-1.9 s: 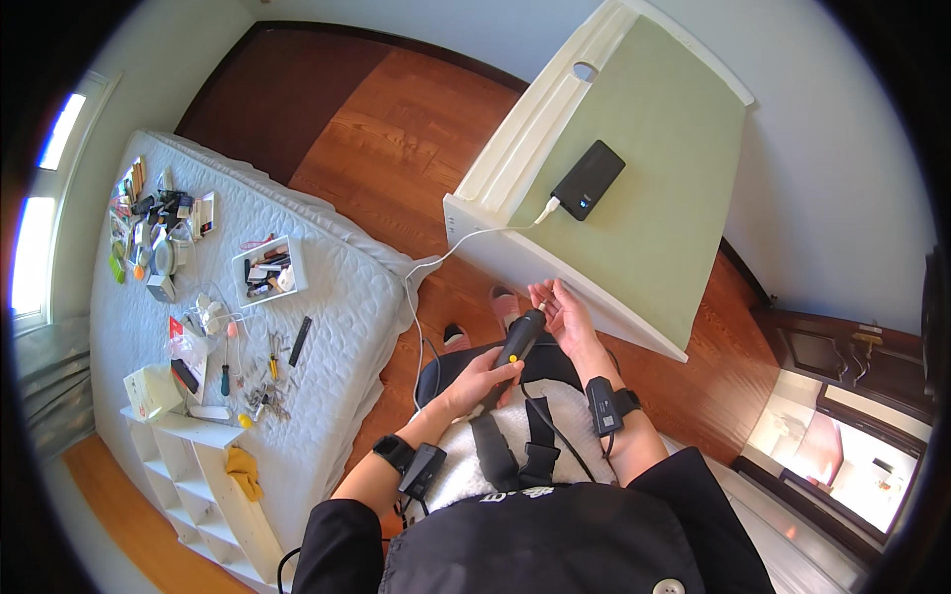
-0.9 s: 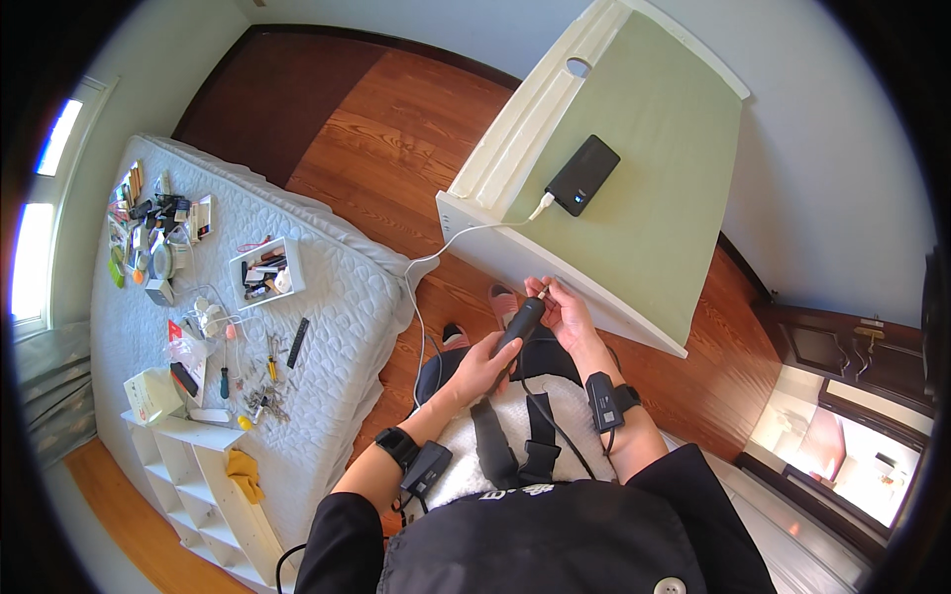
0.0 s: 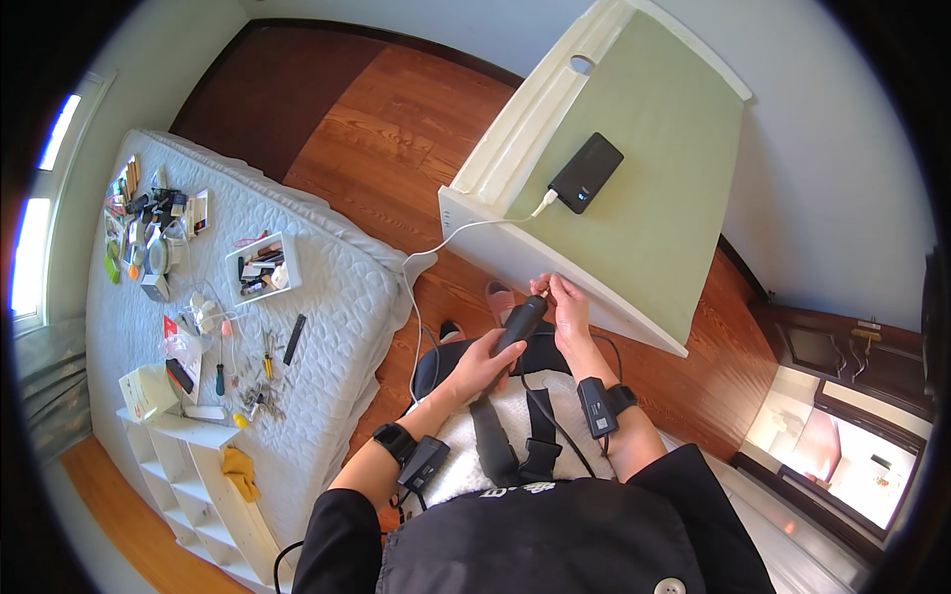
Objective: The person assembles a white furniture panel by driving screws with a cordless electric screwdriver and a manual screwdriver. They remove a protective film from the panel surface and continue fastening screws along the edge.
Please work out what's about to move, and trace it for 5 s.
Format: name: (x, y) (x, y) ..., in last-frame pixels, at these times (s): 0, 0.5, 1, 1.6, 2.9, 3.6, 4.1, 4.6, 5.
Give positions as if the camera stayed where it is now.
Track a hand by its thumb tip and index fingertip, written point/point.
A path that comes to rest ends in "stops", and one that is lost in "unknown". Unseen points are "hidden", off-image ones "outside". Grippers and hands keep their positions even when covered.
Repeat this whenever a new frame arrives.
black electric screwdriver: (519, 325) (518, 328) (506, 325) (489, 336) (490, 334) (513, 324) (518, 325) (523, 334) (524, 340)
left hand: (522, 343)/(518, 347) (520, 345)/(517, 343) (511, 341)/(508, 343) (493, 352)/(493, 353) (494, 349)/(493, 350) (518, 342)/(512, 347) (523, 342)/(515, 346) (530, 354)/(516, 346) (528, 360)/(516, 348)

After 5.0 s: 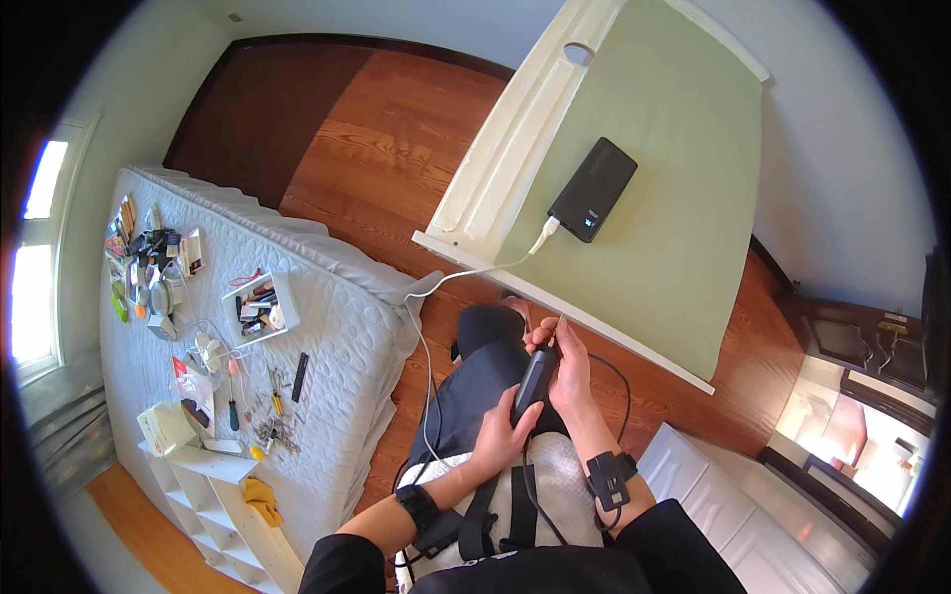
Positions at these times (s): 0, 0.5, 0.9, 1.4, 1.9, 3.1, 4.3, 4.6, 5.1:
right hand: (567, 318)/(545, 322) (568, 322)/(555, 338) (567, 327)/(557, 342) (568, 327)/(555, 339) (576, 328)/(549, 323) (530, 353)/(531, 346) stops

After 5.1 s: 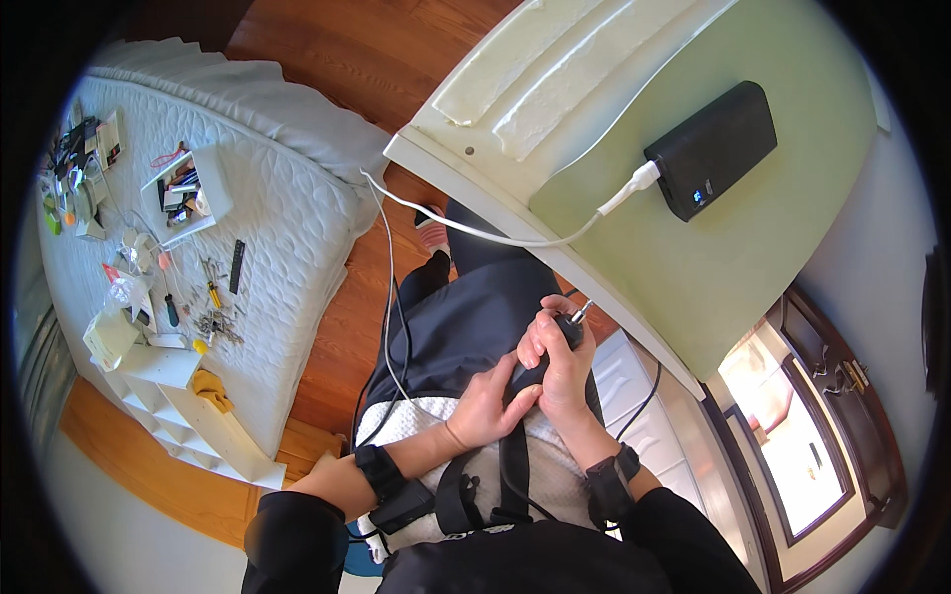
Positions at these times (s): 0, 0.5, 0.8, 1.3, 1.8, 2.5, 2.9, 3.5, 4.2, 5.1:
black electric screwdriver: (535, 364) (540, 364) (543, 360) (541, 361) (535, 363) (538, 358) (538, 354) (524, 349) (450, 346) (409, 330)
left hand: (539, 393)/(524, 357) (540, 393)/(525, 355) (543, 393)/(524, 355) (542, 392)/(523, 346) (535, 397)/(516, 350) (542, 384)/(525, 344) (542, 382)/(525, 342) (534, 376)/(512, 338) (467, 376)/(455, 366) (441, 331)/(430, 334)
right hand: (540, 317)/(541, 301) (540, 316)/(541, 302) (544, 317)/(544, 302) (549, 311)/(547, 297) (537, 316)/(537, 307) (553, 305)/(550, 292) (552, 302)/(550, 290) (532, 295)/(532, 280) (590, 263)/(565, 247) (604, 343)/(623, 305)

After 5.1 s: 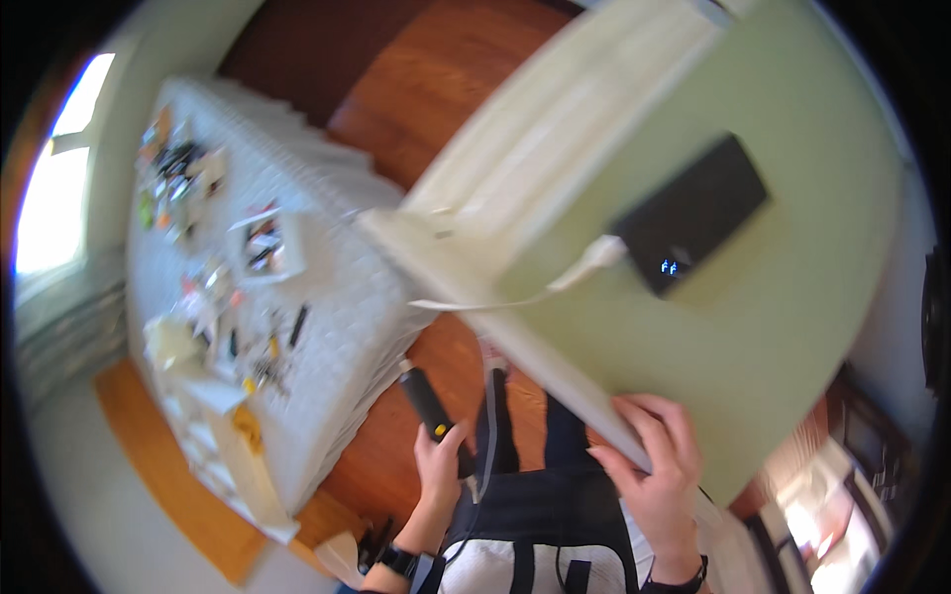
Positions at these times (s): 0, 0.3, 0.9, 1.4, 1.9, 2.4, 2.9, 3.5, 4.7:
black electric screwdriver: (434, 416) (384, 420) (380, 474) (358, 486) (365, 486) (359, 484) (369, 485) (333, 473) (519, 493)
silver screw: hidden hidden hidden hidden (275, 326) (287, 325) (292, 338) (300, 359) (646, 427)
left hand: (464, 423)/(454, 425) (407, 419)/(405, 422) (382, 462)/(386, 468) (358, 475)/(363, 479) (364, 476)/(369, 481) (358, 474)/(364, 478) (370, 475)/(375, 480) (340, 476)/(343, 480) (530, 512)/(519, 505)
right hand: (610, 444)/(630, 402) (635, 464)/(639, 461) (316, 358)/(310, 346) (299, 313)/(294, 302) (275, 329)/(279, 322) (287, 327)/(291, 325) (279, 330)/(276, 328) (298, 362)/(302, 358) (645, 445)/(638, 423)

